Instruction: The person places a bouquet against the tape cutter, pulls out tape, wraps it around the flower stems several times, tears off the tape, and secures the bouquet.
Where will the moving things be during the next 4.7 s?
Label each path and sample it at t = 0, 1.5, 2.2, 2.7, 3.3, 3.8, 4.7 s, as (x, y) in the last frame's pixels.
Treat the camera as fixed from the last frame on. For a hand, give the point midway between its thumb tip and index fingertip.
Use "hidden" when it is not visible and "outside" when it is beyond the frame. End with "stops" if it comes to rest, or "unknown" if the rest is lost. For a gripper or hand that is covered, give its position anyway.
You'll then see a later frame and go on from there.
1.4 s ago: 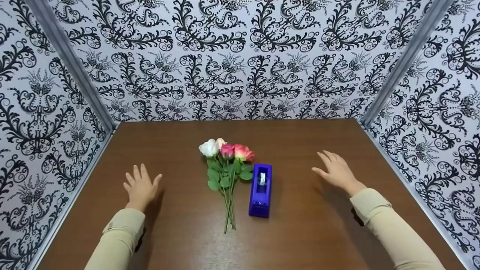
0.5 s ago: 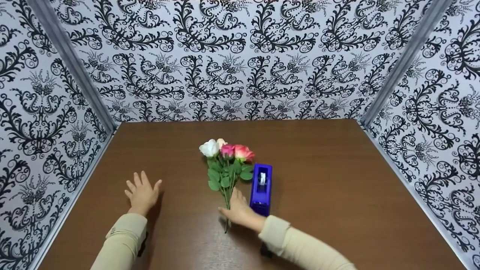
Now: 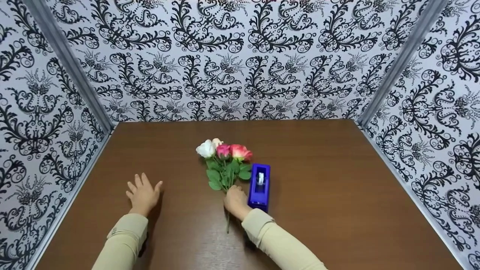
bouquet of roses: (226, 173) (218, 232) (222, 234) (225, 237) stops
right hand: (232, 196) (255, 233) (259, 235) (270, 188) (265, 186) (260, 198) (262, 184)

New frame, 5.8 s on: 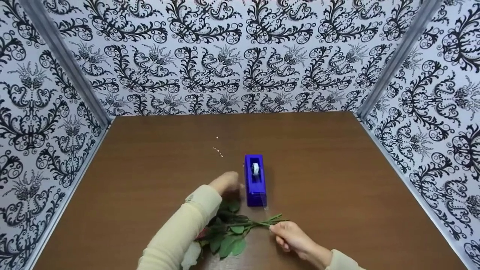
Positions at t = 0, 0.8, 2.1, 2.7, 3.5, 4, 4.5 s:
bouquet of roses: (225, 229) (218, 214) hidden (220, 209) stops
left hand: (245, 197) (260, 227) unknown
right hand: (274, 234) (271, 233) (268, 234) (268, 233) (275, 227) (274, 229) (274, 219)

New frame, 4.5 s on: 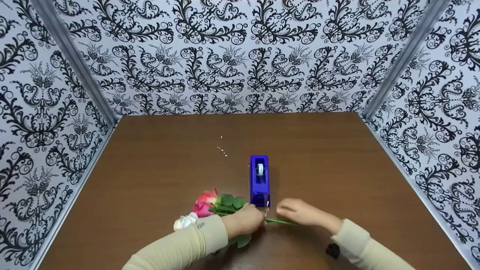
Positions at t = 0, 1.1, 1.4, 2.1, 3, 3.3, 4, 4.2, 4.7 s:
bouquet of roses: (223, 210) (220, 205) (212, 200) (221, 203) (218, 206) (217, 206) (218, 191) (222, 187) (221, 191)
left hand: (261, 226) (256, 217) unknown
right hand: (277, 218) (273, 224) (271, 218) (274, 220) (274, 210) stops

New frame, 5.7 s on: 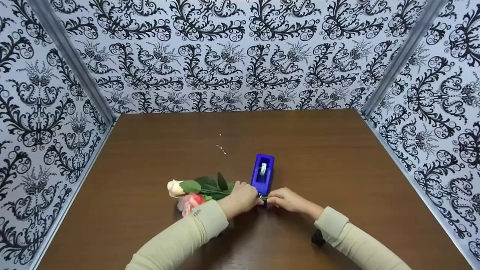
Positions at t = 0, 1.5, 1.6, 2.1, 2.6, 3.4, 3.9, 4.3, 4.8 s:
bouquet of roses: (214, 192) (208, 183) (206, 182) (202, 196) (203, 197) (208, 196) (207, 197) (213, 178) (205, 160)
right hand: (270, 206) (264, 206) (264, 206) (270, 204) (272, 212) (272, 213) (272, 216) (272, 200) (262, 195)

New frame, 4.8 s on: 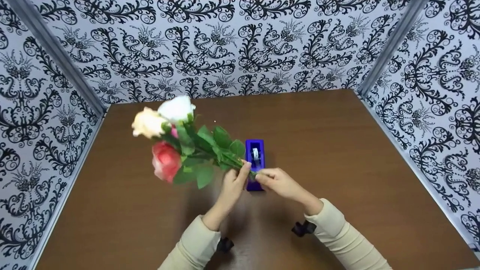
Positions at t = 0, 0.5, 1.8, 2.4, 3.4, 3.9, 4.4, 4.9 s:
bouquet of roses: (199, 149) (203, 143) (204, 130) (194, 140) (201, 148) (208, 141) (189, 131) (204, 136)
left hand: (252, 168) (246, 166) (241, 176) (243, 164) (242, 172) (243, 172) (230, 161) (240, 173)
right hand: (258, 181) (256, 169) (239, 180) (250, 165) (247, 176) (245, 182) unknown

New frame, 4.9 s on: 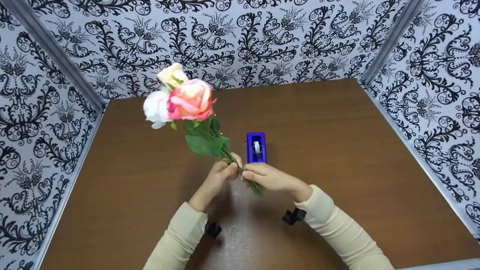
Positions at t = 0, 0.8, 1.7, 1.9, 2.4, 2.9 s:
bouquet of roses: (204, 131) (229, 126) (225, 122) (215, 118) (199, 137) (196, 145)
left hand: (241, 167) (245, 171) (237, 168) (224, 162) (204, 166) (202, 173)
right hand: (244, 180) (242, 184) (245, 177) (261, 165) (283, 160) (285, 161)

